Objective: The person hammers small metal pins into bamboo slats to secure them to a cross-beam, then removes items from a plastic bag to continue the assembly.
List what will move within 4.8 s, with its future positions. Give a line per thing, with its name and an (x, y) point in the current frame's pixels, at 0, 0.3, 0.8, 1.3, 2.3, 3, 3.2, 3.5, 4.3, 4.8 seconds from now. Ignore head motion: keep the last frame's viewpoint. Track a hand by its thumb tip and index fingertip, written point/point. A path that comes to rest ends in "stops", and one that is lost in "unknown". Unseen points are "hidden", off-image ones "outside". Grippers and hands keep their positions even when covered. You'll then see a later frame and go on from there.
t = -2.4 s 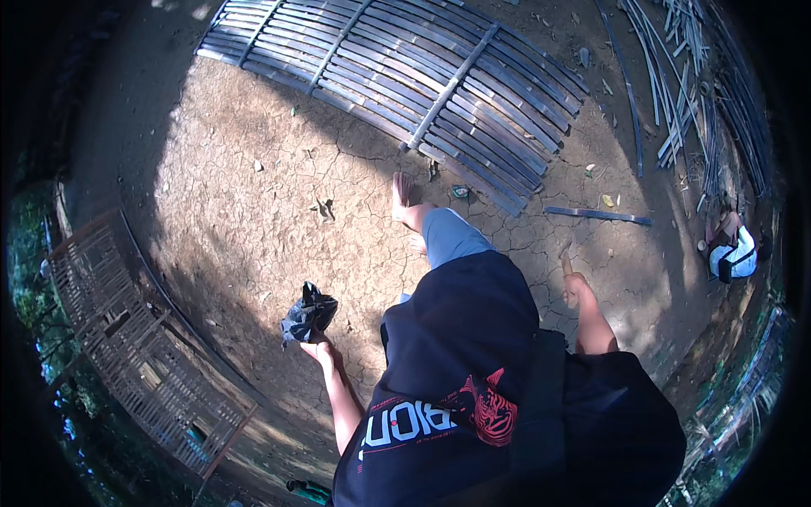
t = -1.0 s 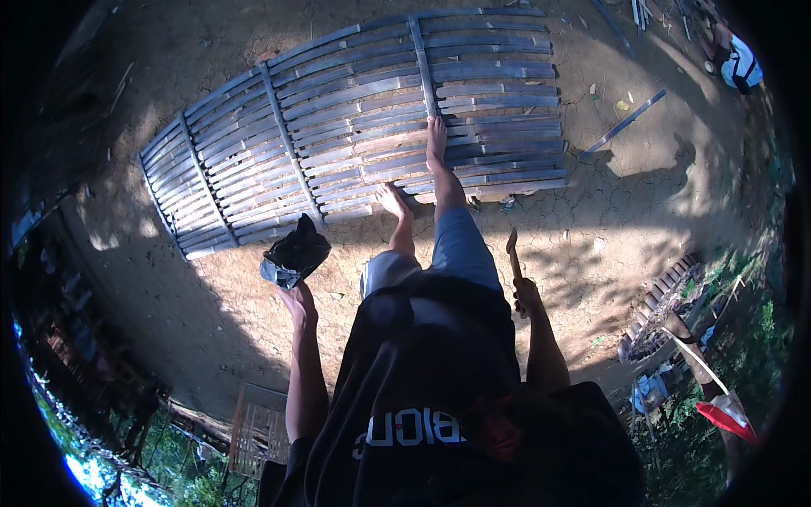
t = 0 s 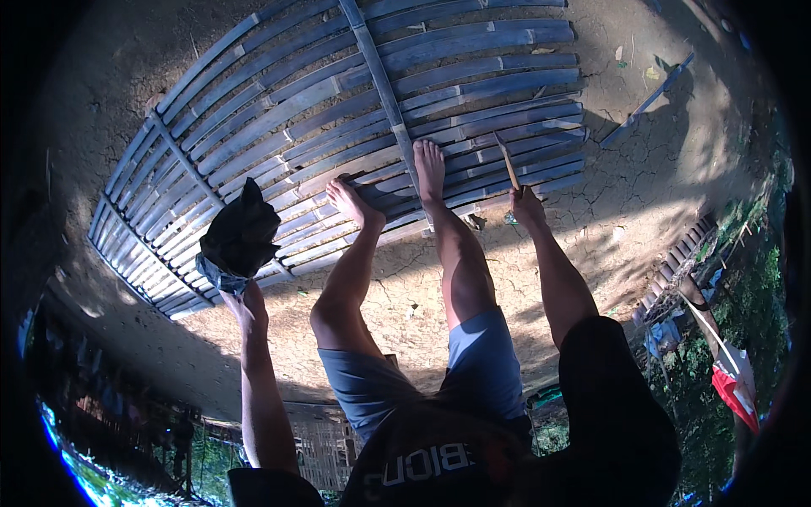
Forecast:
black plastic bag: (238, 236) (278, 199) (283, 110) (262, 114) (269, 116) (269, 116) (269, 116) (269, 116) (269, 116) (283, 118)
hatchet with wooden handle: (508, 165) (506, 162) (479, 162) (462, 176) stops
left hand: (237, 267)/(226, 253) (273, 229)/(260, 218) (266, 119)/(257, 108) (258, 112)/(247, 117) (360, 128)/(354, 116) (348, 110)/(338, 99) (348, 111)/(338, 100) (348, 111)/(338, 100) (324, 137)/(322, 127) (275, 112)/(248, 109)
right hand: (511, 189)/(519, 191) (505, 193)/(517, 191) (431, 155)/(432, 146) (437, 111)/(437, 99) (435, 98)/(438, 86) (424, 82)/(431, 67) (424, 83)/(431, 68) (424, 83)/(431, 67) (428, 79)/(433, 64) (315, 88)/(308, 79)

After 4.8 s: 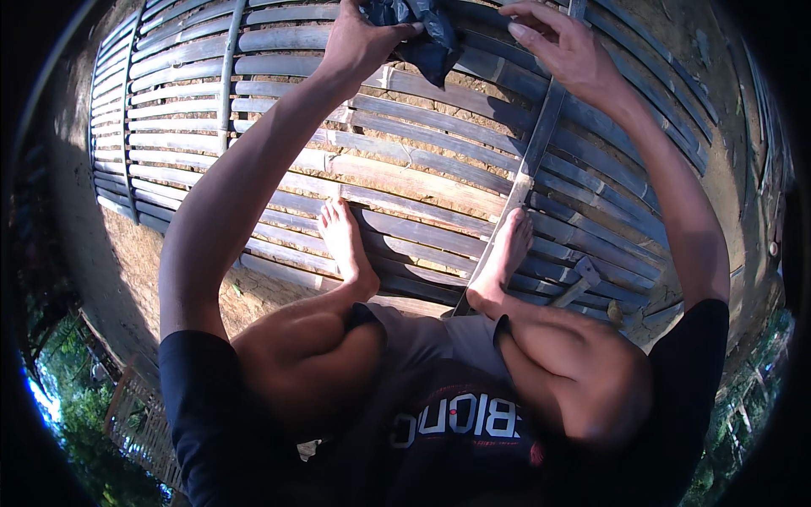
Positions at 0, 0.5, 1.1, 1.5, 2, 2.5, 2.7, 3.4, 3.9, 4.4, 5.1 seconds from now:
black plastic bag: (418, 34) (393, 43) (431, 27) (439, 34) (414, 50) (512, 43) stops
hatchet with wooden handle: (578, 284) (578, 284) (578, 284) (578, 284) (578, 284) (578, 284) (578, 284) (578, 284) (571, 283) (572, 286) (575, 238)
small metal nail: hidden hidden hidden hidden hidden (577, 35) (591, 134) (533, 193) (515, 169) (502, 124) (527, 117)
left hand: (408, 23)/outside (354, 20)/(358, 22) (343, 34)/(349, 39) (376, 31)/(365, 39) (360, 31)/(355, 38) (332, 7)/(312, 9) (477, 71)/(479, 54) (525, 189)/(525, 190) (510, 162)/(508, 164) (501, 122)/(497, 117) (527, 125)/(523, 123)
right hand: (515, 29)/(506, 15) (461, 15)/(463, 14) (543, 13)/(543, 15) (436, 18)/(431, 10) (421, 22)/(430, 19) (594, 44)/(582, 42) (607, 134)/(597, 138) (556, 194)/(548, 200) (558, 291)/(567, 294) (553, 294)/(569, 297) (557, 258)/(549, 263)

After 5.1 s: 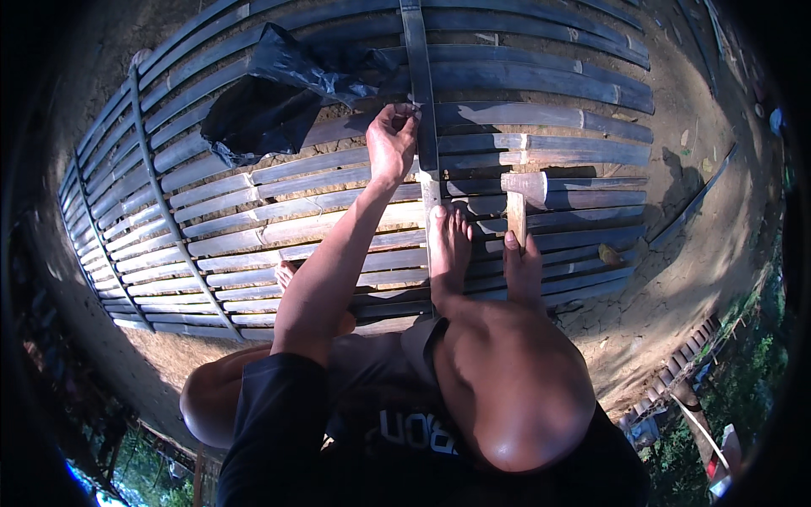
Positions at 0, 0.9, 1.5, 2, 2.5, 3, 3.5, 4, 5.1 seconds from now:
hatchet with wooden handle: (518, 207) (478, 144) (455, 123) (468, 104) (458, 127) (458, 120) (481, 142) (475, 144) (499, 153)
small metal nail: (414, 108) (418, 113) (418, 111) (415, 114) (421, 111) (421, 114) hidden hidden (409, 128)
left hand: (417, 115)/(414, 115) (416, 115)/(415, 112) (415, 116)/(414, 113) (414, 123)/(413, 119) (418, 116)/(417, 111) (416, 117)/(416, 111) (391, 126)/(383, 104) (392, 126)/(382, 106) (407, 133)/(402, 125)
right hand: (508, 234)/(507, 240) (474, 182)/(482, 191) (460, 160)/(475, 154) (464, 151)/(478, 142) (459, 163)/(476, 152) (460, 153)/(473, 153) (482, 178)/(489, 185) (474, 179)/(483, 187) (491, 181)/(487, 193)

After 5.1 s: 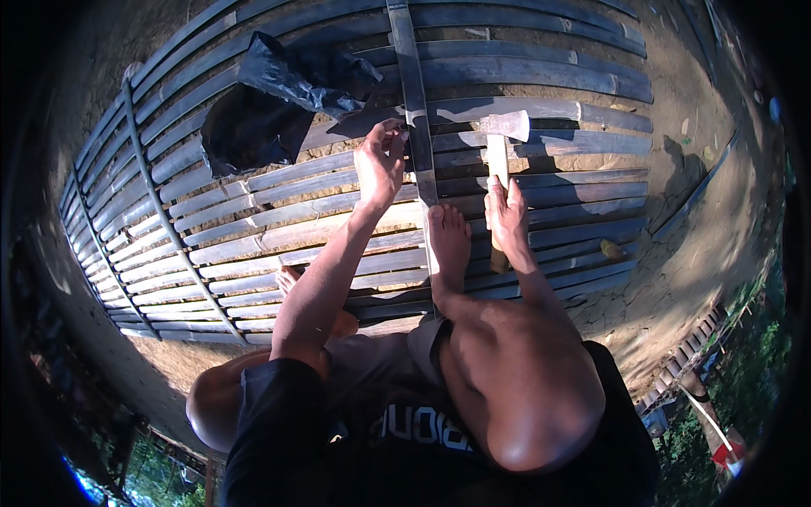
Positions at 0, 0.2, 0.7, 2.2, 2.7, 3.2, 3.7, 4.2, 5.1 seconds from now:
hatchet with wooden handle: (499, 150) (491, 148) (461, 141) (495, 149) (467, 138) (462, 140) (473, 142) (481, 139) (469, 129)
small metal nail: (407, 127) (417, 125) (419, 123) hidden hidden hidden hidden (414, 116) (423, 117)
left hand: (405, 132)/(400, 124) (414, 130)/(409, 130) (414, 127)/(412, 124) (393, 126)/(382, 103) (392, 130)/(380, 108) (392, 134)/(382, 109) (420, 135)/(409, 116) (409, 117)/(411, 113) (415, 125)/(417, 121)
right hand: (492, 178)/(488, 190) (483, 181)/(486, 192) (464, 181)/(477, 176) (489, 184)/(489, 192) (466, 173)/(474, 180) (462, 176)/(469, 184) (471, 177)/(477, 182) (476, 172)/(481, 180) (455, 174)/(470, 165)

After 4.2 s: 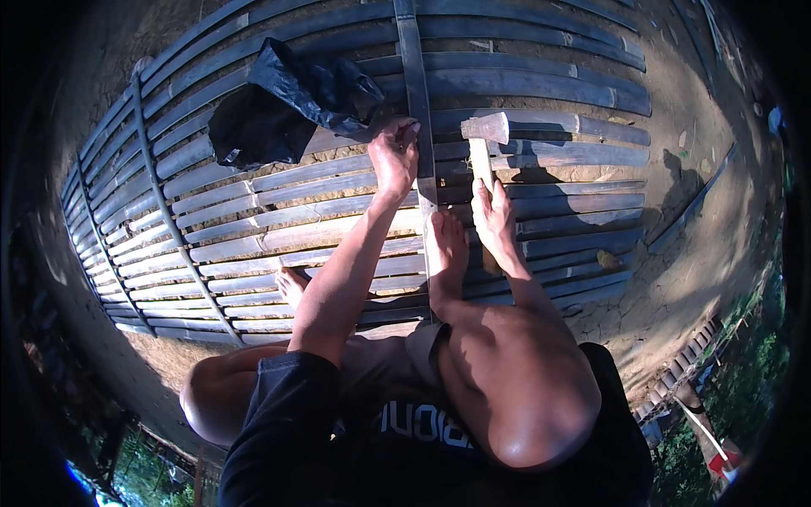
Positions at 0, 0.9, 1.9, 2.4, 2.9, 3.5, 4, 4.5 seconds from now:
hatchet with wooden handle: (482, 150) (470, 139) (492, 155) (470, 147) (452, 149) (464, 145) (455, 143) (484, 146)
left hand: (413, 126)/(414, 122) (418, 134)/(420, 130) (393, 130)/(381, 112) (393, 131)/(380, 114) (394, 129)/(382, 110) (391, 132)/(383, 112) (395, 134)/(378, 116) (390, 132)/(376, 113)
right hand: (476, 181)/(480, 190) (456, 182)/(470, 174) (483, 190)/(485, 200) (467, 182)/(475, 190) (459, 180)/(473, 169) (459, 180)/(472, 173) (458, 178)/(472, 174) (474, 175)/(480, 177)

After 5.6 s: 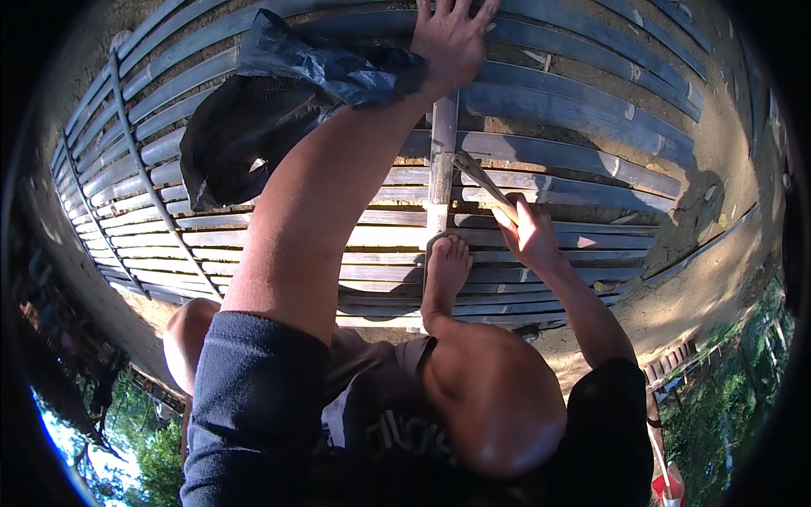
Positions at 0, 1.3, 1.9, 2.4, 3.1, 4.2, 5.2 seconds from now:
hatchet with wooden handle: (484, 184) (482, 167) (480, 167) (481, 184) (495, 207) (507, 250) (546, 254)
right hand: (498, 217)/(507, 195) (484, 209)/(493, 197) (484, 208)/(493, 196) (493, 226)/(505, 207) (525, 225)/(520, 204) (510, 213)/(512, 194) (498, 224)/(504, 215)

